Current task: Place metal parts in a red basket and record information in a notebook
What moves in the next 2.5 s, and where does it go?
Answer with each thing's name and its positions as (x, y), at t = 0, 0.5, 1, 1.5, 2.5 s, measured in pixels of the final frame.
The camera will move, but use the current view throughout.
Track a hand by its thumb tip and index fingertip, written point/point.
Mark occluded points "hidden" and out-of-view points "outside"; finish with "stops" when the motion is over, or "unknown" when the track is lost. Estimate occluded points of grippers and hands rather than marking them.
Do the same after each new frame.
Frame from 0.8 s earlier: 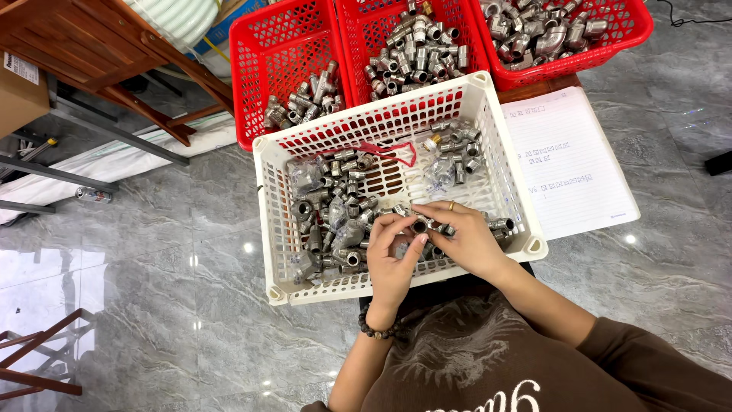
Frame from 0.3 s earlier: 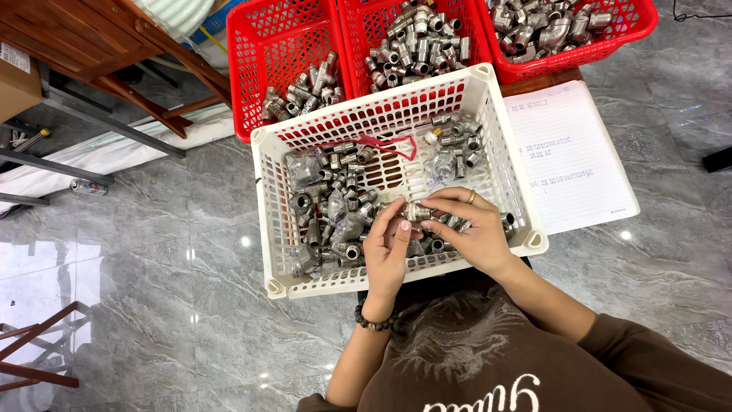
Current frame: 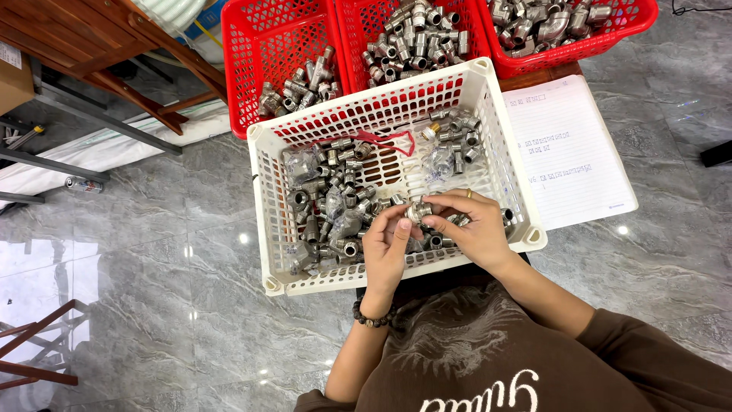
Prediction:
silver metal pipe fitting: (417, 212) (419, 220) (417, 210) (458, 153) hidden
left hand: (404, 219)/(409, 207) (403, 213)/(415, 231) (402, 216)/(409, 204) (405, 218)/(410, 207) (404, 226)/(413, 221)
right hand: (422, 217)/(424, 201) (423, 215)/(431, 217) (422, 213)/(424, 198) (458, 158)/(453, 145) (497, 67)/(490, 65)

